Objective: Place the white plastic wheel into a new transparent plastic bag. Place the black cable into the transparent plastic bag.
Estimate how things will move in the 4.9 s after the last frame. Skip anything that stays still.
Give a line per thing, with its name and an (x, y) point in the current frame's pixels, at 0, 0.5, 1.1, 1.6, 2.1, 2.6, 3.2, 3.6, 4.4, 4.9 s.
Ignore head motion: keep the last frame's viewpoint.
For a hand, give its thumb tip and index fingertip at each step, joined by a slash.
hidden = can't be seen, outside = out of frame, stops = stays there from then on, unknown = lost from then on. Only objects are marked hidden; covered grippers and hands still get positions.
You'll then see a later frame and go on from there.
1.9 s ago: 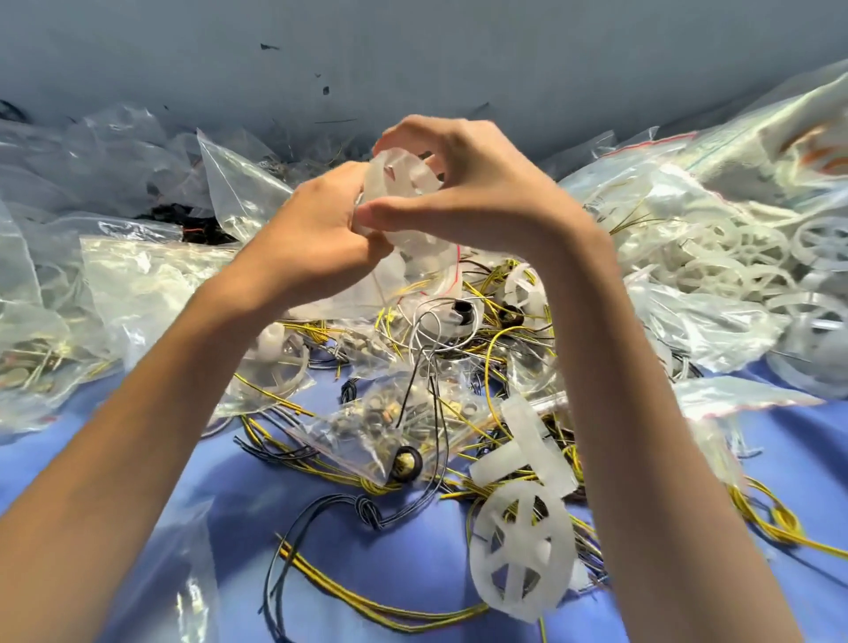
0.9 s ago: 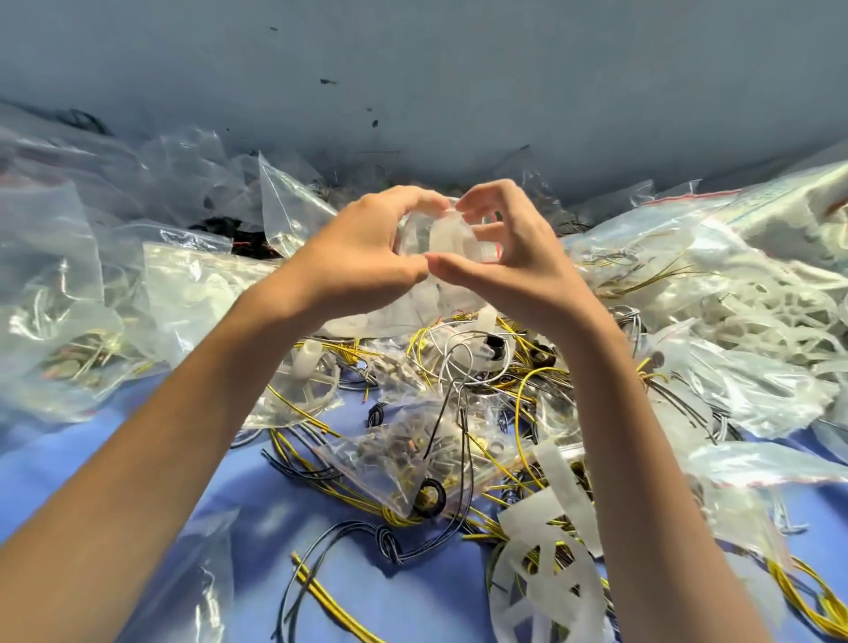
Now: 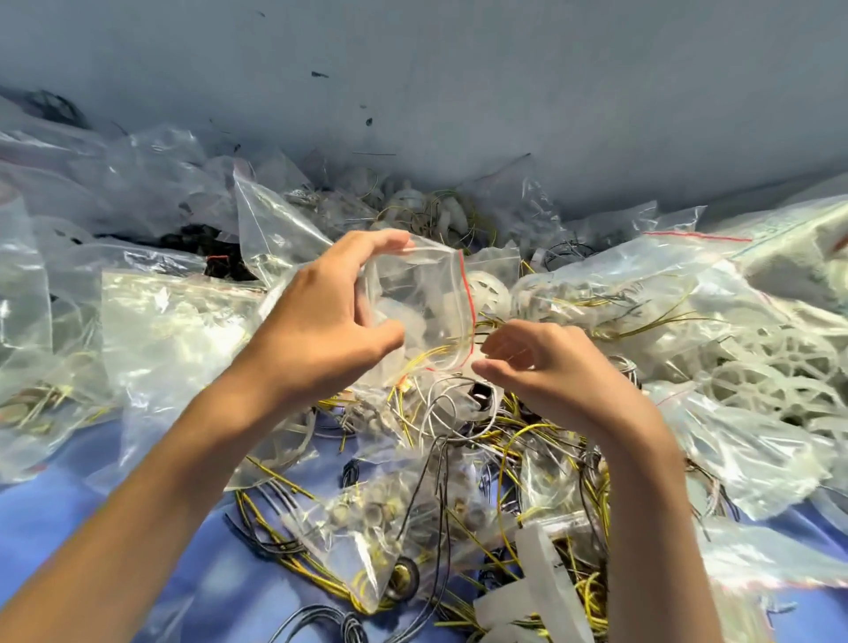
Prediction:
white plastic wheel: (395, 325) (376, 346) (365, 368) (353, 370) (371, 396) stops
transparent zip bag with red seal: (411, 312) (406, 335) (385, 347) (379, 354) (391, 397) stops
knotted black cable: hidden hidden (512, 400) (515, 381) (446, 451) (450, 436) (471, 388) (502, 387) (538, 319) (497, 289)
thin white cable: (444, 404) (436, 424) (502, 354) (517, 325) (498, 332) (476, 245) (488, 215) (433, 224) hidden hidden
left hand: (392, 325)/(420, 241) (394, 330)/(428, 261) (409, 308)/(412, 281) (405, 297)/(399, 260) (467, 339)/(472, 291) (445, 294)/(446, 313) (461, 238)/(457, 243) (412, 245)/(410, 240) (503, 278)/(504, 295) (493, 295)/(513, 288)
right hand: (468, 360)/(476, 356) (444, 452)/(419, 413) (526, 348)/(515, 355) (553, 340)/(526, 327) (529, 333)/(493, 317) (526, 298)/(515, 274) (451, 379)/(450, 350) (516, 383)/(497, 380) (556, 305)/(540, 320) (506, 281)/(485, 306)

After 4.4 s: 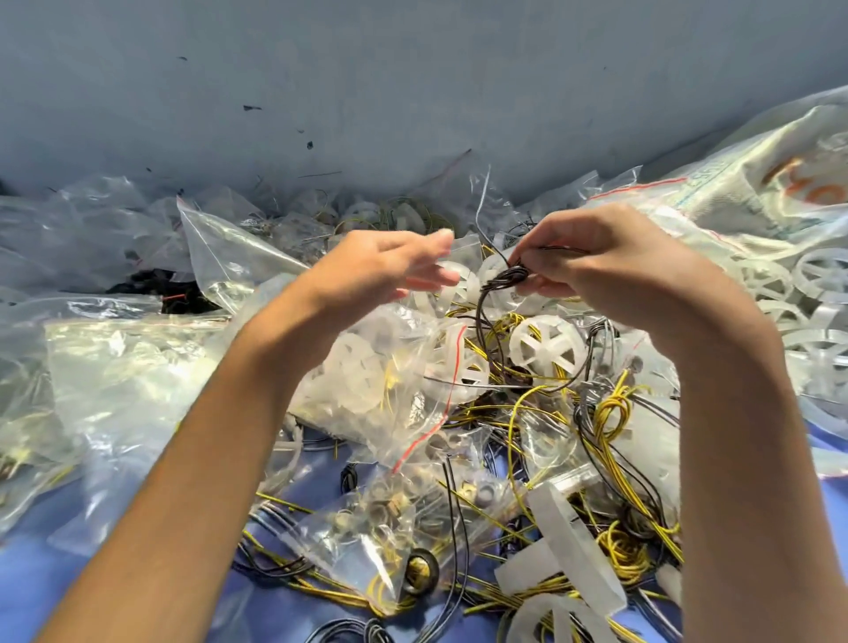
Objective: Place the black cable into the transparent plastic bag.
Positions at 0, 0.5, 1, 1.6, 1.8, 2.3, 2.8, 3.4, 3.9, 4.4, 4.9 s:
white plastic wheel: (351, 375) (351, 375) (351, 375) (351, 375) (351, 375) (351, 375) (351, 375) (351, 375) (351, 375) (341, 377) (330, 379)
transparent zip bag with red seal: (378, 371) (378, 371) (378, 371) (378, 371) (378, 371) (378, 371) (378, 371) (378, 371) (375, 391) (393, 384) (350, 363)
knotted black cable: (504, 278) (455, 250) (423, 216) (429, 234) (448, 266) (422, 245) (439, 245) (430, 295) (442, 355) (448, 360) (392, 319)
left hand: (460, 240)/(466, 262) (453, 257)/(470, 243) (433, 228)/(427, 224) (441, 267)/(434, 240) (415, 303)/(424, 302) (431, 270)/(456, 263) (423, 232)/(427, 230) (392, 260)/(394, 270) (398, 334)/(390, 317) (385, 311)/(389, 310) (394, 267)/(396, 272)
right hand: (518, 262)/(506, 276) (462, 237)/(449, 272) (440, 259)/(411, 279) (478, 227)/(474, 272) (508, 227)/(512, 275) (458, 229)/(463, 273) (456, 230)/(456, 263) (506, 269)/(497, 263) (500, 324)/(488, 327) (506, 328)/(497, 330) (397, 310)/(388, 317)

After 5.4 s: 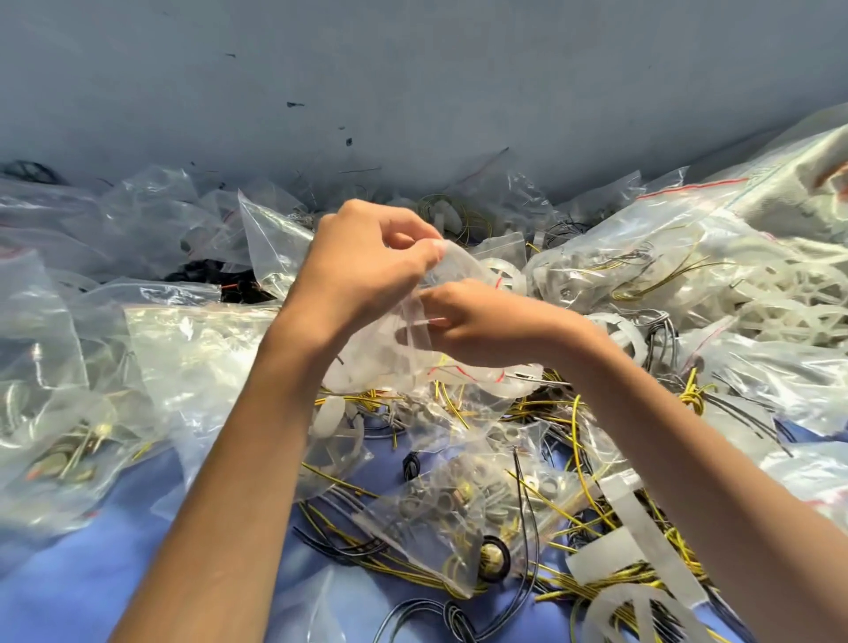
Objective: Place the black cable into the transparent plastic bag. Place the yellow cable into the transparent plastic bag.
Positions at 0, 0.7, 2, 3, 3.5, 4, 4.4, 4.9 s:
white plastic wheel: (378, 355) (400, 354) (431, 369) stops
transparent zip bag with red seal: (391, 338) (423, 333) (474, 375) stops
knotted black cable: (417, 326) (352, 349) (350, 334) stops
knotted black cable: (458, 619) (459, 623) (557, 525) (508, 492) hidden hidden hidden hidden
white plastic wheel: (636, 541) (636, 541) (636, 541) (636, 541) (627, 540) (553, 485) (486, 553) (562, 639)
left hand: (444, 240)/(449, 244) (444, 247)/(446, 253) (594, 464)/(626, 455) (558, 411)/(554, 419) (602, 535)/(631, 476) (571, 438)/(550, 434) (525, 492)/(495, 496) unknown
right hand: (395, 335)/(389, 329) (509, 469)/(499, 466) (605, 236)/(607, 239) (567, 245)/(573, 264) (564, 249)/(570, 265) (564, 250)/(574, 271) stops

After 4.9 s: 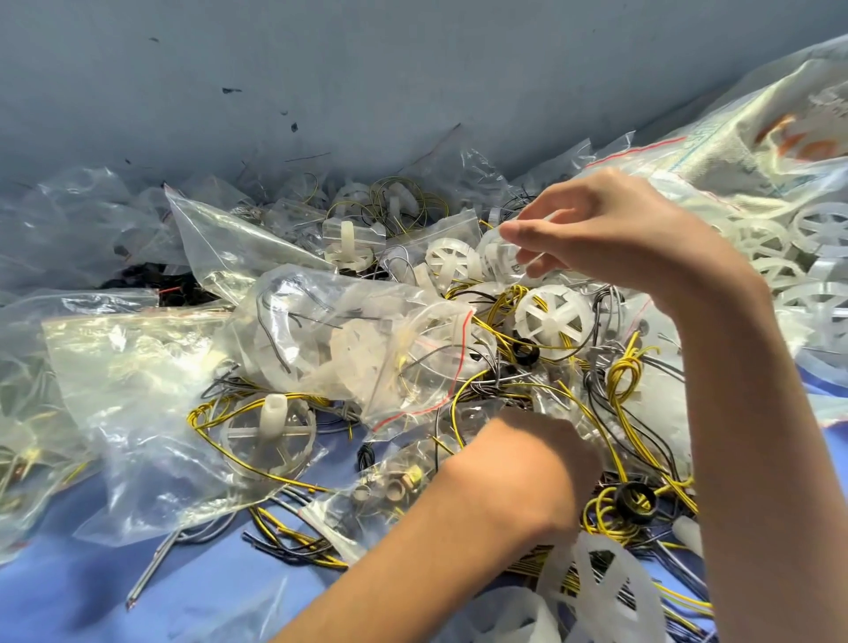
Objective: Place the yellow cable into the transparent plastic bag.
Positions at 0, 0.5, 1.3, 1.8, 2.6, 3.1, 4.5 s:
knotted yellow cable: (603, 510) (607, 482) (509, 223) (497, 209) (670, 112) (473, 221) (411, 208)
right hand: (496, 223)/(509, 243) (498, 223)/(510, 242) (499, 250)/(507, 267) (550, 173)/(529, 192) (724, 112)/(701, 136) (481, 205)/(505, 250) (468, 226)/(442, 222)

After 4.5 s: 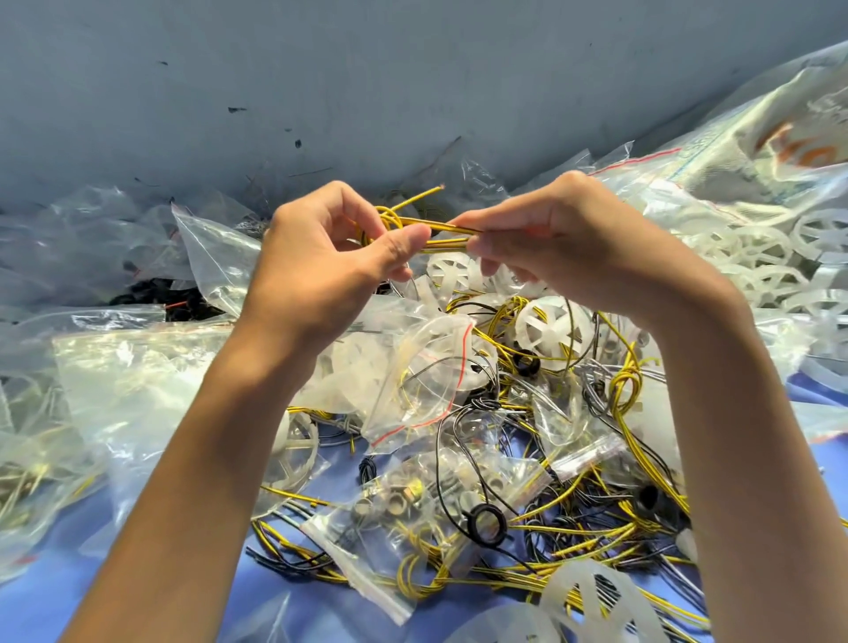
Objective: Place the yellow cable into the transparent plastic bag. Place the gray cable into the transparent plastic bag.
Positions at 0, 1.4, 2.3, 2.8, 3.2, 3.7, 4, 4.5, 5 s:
white plastic wheel: (360, 369) (360, 369) hidden hidden hidden hidden hidden hidden (337, 351)
transparent zip bag with red seal: (384, 365) (396, 385) (376, 366) (354, 365) (355, 364) (361, 372) (352, 362) (348, 345) (345, 328)
knotted yellow cable: (404, 228) (458, 351) (432, 370) (420, 379) hidden hidden hidden (316, 372) (320, 359)
left hand: (438, 225)/(393, 235) (393, 320)/(413, 306) (406, 235)/(397, 248) (403, 245)/(384, 267) (405, 250)/(386, 275) (412, 261)/(395, 281) (403, 252)/(386, 274) (395, 249)/(378, 271) (325, 224)/(304, 227)
right hand: (463, 241)/(438, 238) (493, 314)/(504, 334) (389, 303)/(381, 320) (351, 324)/(336, 302) (405, 337)/(408, 335) (382, 337)/(374, 327) (382, 308)/(366, 308) (374, 354)/(342, 348) (501, 289)/(470, 311)

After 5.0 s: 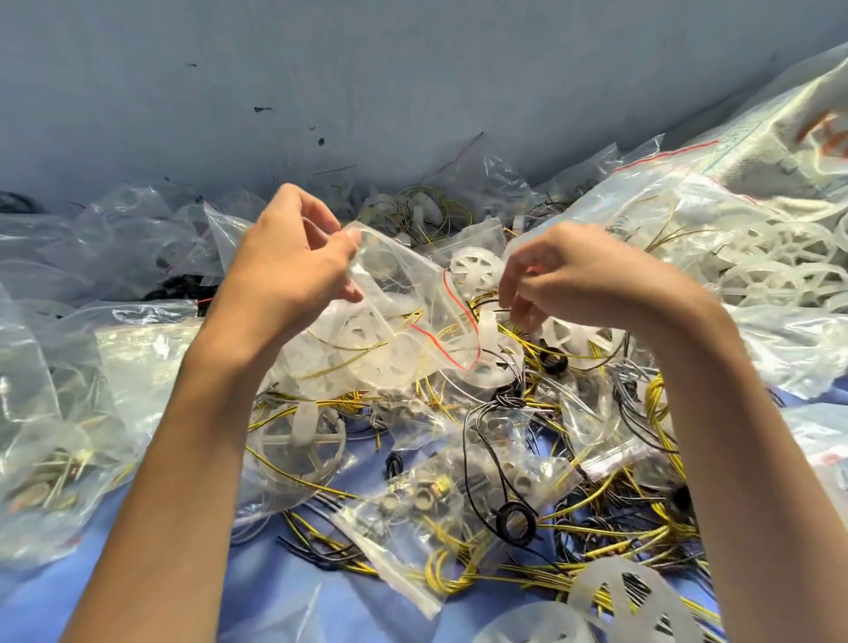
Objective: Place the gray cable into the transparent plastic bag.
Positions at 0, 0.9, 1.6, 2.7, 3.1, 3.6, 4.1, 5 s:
white plastic wheel: (371, 347) (389, 341) (384, 346) (380, 344) (380, 344) (372, 371) stops
transparent zip bag with red seal: (378, 325) (391, 319) (373, 323) (371, 320) (370, 321) (406, 361) stops
knotted yellow cable: (351, 355) (391, 332) (389, 333) (391, 331) (393, 332) (426, 350) stops
knotted gray cable: hidden hidden hidden (543, 424) (499, 356) (484, 247) (477, 253) (465, 243)
left hand: (356, 222)/(337, 225) (356, 246)/(381, 236) (341, 254)/(384, 269) (339, 246)/(381, 263) (343, 249)/(385, 265) (471, 236)/(464, 253) (464, 295)/(469, 300) (468, 257)/(470, 268)
right hand: (530, 286)/(499, 309) (493, 383)/(484, 372) (511, 326)/(503, 292) (516, 409)/(530, 396) (538, 323)/(515, 312) (516, 235)/(499, 226) (509, 218)/(491, 225) (487, 205)/(470, 217)

